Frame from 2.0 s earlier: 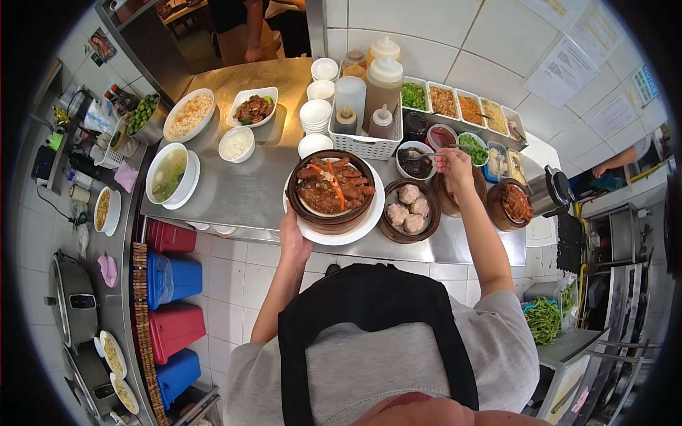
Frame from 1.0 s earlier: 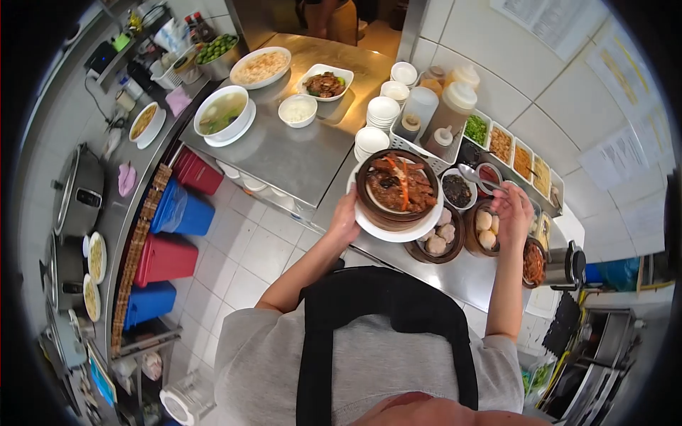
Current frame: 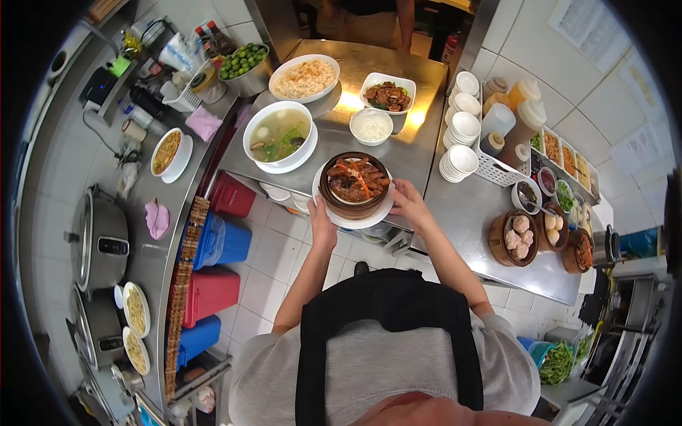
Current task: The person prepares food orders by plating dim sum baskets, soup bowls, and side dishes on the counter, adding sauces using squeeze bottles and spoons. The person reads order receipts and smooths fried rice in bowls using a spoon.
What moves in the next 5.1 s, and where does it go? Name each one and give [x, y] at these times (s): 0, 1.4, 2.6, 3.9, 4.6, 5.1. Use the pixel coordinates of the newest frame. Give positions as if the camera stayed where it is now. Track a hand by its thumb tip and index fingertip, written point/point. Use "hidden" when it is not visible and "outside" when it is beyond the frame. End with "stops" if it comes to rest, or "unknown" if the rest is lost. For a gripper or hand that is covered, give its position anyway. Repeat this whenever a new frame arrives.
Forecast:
squeeze bottle with tan cap: [491, 145] [491, 130] [268, 178] [509, 150] [498, 146] [498, 146]
squeeze bottle of brown sauce with white cap: [517, 155] [532, 149] [392, 148] [526, 160] [519, 158] [519, 158]
bamboo steamer of pink dumplings: [515, 237] [515, 237] [515, 237] [515, 237] [501, 240] [376, 144]
left hand: [316, 195]/[323, 189] [501, 140]/[486, 123] [318, 180]/[299, 161] [514, 162]/[507, 139] [486, 250]/[500, 217] [347, 187]/[309, 163]
right hand: [391, 192]/[393, 182] [518, 146]/[536, 144] [399, 151]/[396, 141] [521, 169]/[531, 159] [525, 249]/[526, 245] [409, 144]/[406, 131]

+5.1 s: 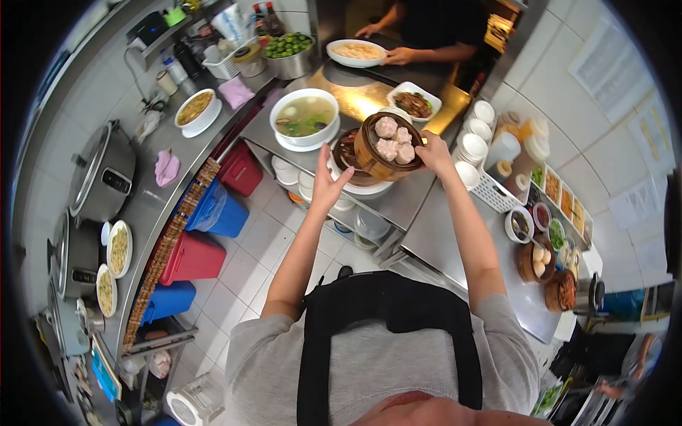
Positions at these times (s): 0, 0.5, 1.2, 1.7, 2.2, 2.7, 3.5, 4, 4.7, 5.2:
squeeze bottle of brown sauce with white cap: [518, 184] [518, 184] [518, 184] [518, 184] [522, 185] [427, 137] [382, 130] [431, 158] [518, 185] hidden
bamboo steamer of pink dumplings: [390, 146] [365, 146] [365, 147] [362, 146] [365, 145] [366, 145] [363, 144] [365, 144] [356, 138] [356, 138]
left hand: [357, 171]/[328, 143] [343, 169]/[332, 145] [357, 171]/[332, 149] [357, 175]/[333, 148] [356, 176]/[330, 148] [350, 178]/[329, 148] [351, 174]/[330, 149] [353, 177]/[331, 151] [230, 150]/[219, 133] [189, 128]/[183, 117]
right hand: [420, 148]/[419, 137] [387, 136]/[389, 130] [393, 131]/[394, 136] [450, 142]/[452, 129] [510, 180]/[531, 183] [424, 148]/[439, 131] [387, 145]/[393, 124] [422, 149]/[430, 140] [521, 175]/[537, 179] outside

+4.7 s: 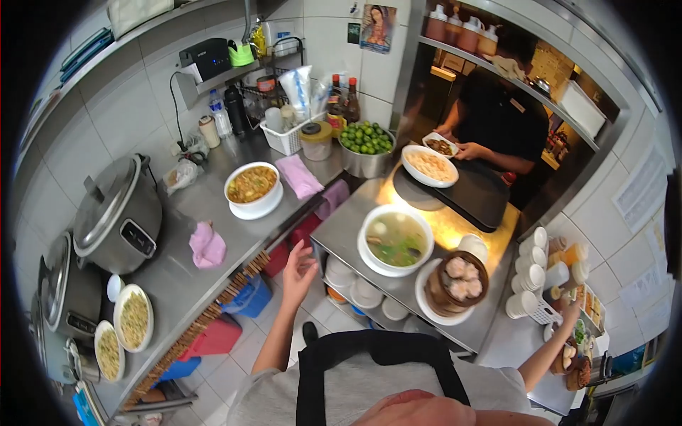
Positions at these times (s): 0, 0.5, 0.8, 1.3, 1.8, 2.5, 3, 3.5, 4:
paper order receipt: hidden hidden hidden hidden [203, 258] [199, 270] [198, 268] [200, 267] [216, 253]
left hand: [319, 267]/[304, 242] [257, 219]/[248, 200] [235, 219]/[225, 206] [233, 208]/[225, 195] [206, 261]/[199, 254] [204, 282]/[198, 270] [207, 286]/[195, 271] [208, 285]/[195, 269] [216, 272]/[211, 252]
right hand: [564, 294]/[574, 295] [421, 14]/outside outside [356, 1]/outside [225, 257]/[215, 252] [214, 277]/[206, 275] [213, 282]/[205, 280] [216, 283]/[208, 277] [255, 278]/[249, 266]

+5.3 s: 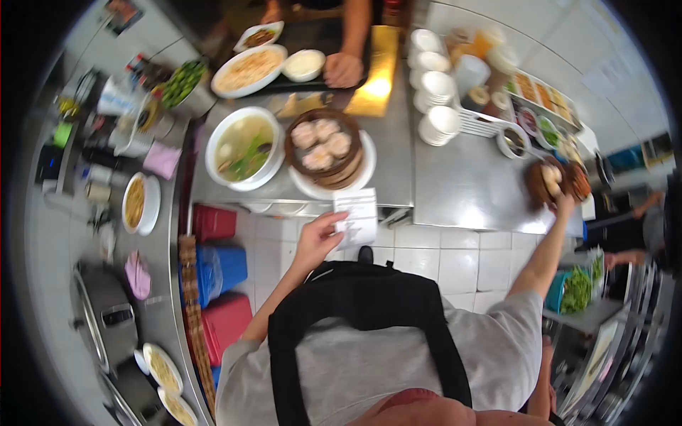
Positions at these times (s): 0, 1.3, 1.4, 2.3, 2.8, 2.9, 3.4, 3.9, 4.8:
bamboo steamer of pale round dumplings: [547, 181] [447, 176] [447, 176] [447, 176] [447, 176] [447, 176] [447, 176] [447, 176] [446, 185]
paper order receipt: [356, 216] [100, 223] [103, 221] [295, 240] [287, 274] [289, 273] [369, 269] [380, 315] [401, 234]
round white plate: hidden hidden hidden hidden hidden hidden [489, 266] [411, 266] [436, 197]
left hand: [341, 237]/[348, 215] [151, 218]/[122, 215] [156, 217]/[124, 216] [291, 255]/[280, 247] [290, 293]/[260, 281] [290, 292]/[263, 277] [354, 260]/[359, 253] [382, 282]/[387, 271] [385, 228]/[392, 218]
right hand: [559, 192]/[562, 192] [478, 243]/[485, 235] [478, 256]/[481, 251] [517, 208]/[519, 211] [519, 197]/[523, 200] [523, 199]/[527, 203] [504, 278]/[508, 267] [472, 221]/[472, 209] [478, 183]/[473, 174]

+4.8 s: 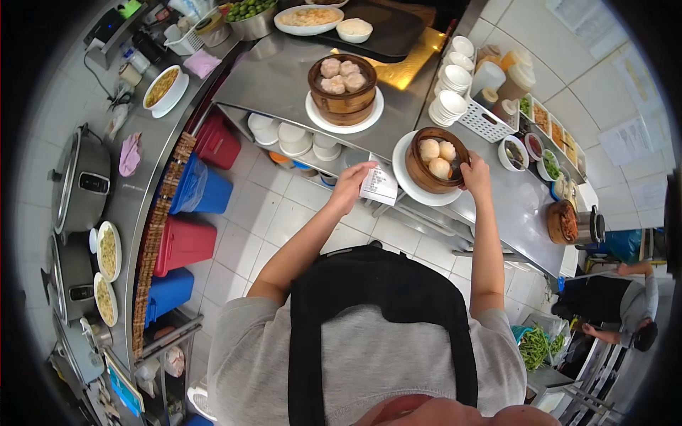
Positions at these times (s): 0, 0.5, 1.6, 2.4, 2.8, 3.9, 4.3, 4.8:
bamboo steamer of pale round dumplings: [437, 160] [438, 156] [453, 150] [433, 143] stops
paper order receipt: [379, 181] [338, 173] [261, 166] [215, 96] [167, 123] [152, 133] stops
left hand: [367, 167]/[377, 165] [326, 187]/[318, 151] [248, 181]/[249, 154] [215, 114]/[210, 97] [164, 133]/[160, 124] [157, 146]/[149, 138] stops
right hand: [466, 164]/[464, 157] [464, 160]/[466, 151] [471, 158]/[477, 156] [226, 105]/[223, 99] [198, 86]/[193, 78] [159, 139]/[155, 138] stops

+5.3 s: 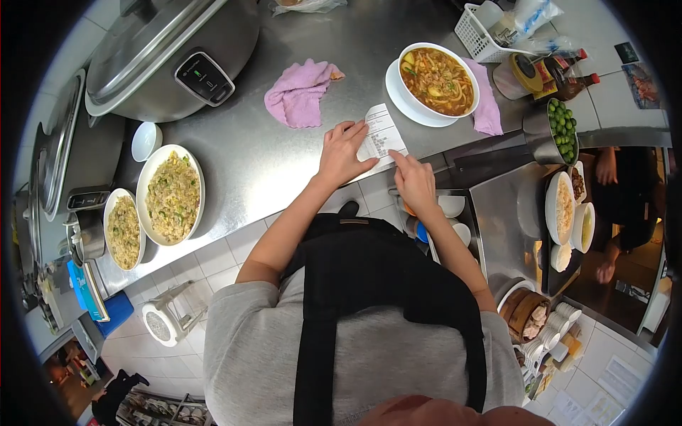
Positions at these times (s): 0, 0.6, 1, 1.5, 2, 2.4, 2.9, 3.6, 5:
paper order receipt: [383, 135] [383, 133] [383, 133] [381, 138] [504, 139] [625, 172] hidden hidden hidden
left hand: [373, 160]/[365, 127] [372, 159]/[366, 127] [373, 162]/[366, 127] [373, 153]/[372, 124] [492, 141]/[488, 85] [521, 154]/[523, 117] [513, 128]/[514, 96] [512, 123]/[510, 94] [485, 190]/[495, 166]
right hand: [400, 171]/[394, 152] [391, 166]/[383, 153] [390, 171]/[381, 155] [420, 157]/[421, 137] [509, 165]/[525, 142] [618, 193]/[626, 178] unknown

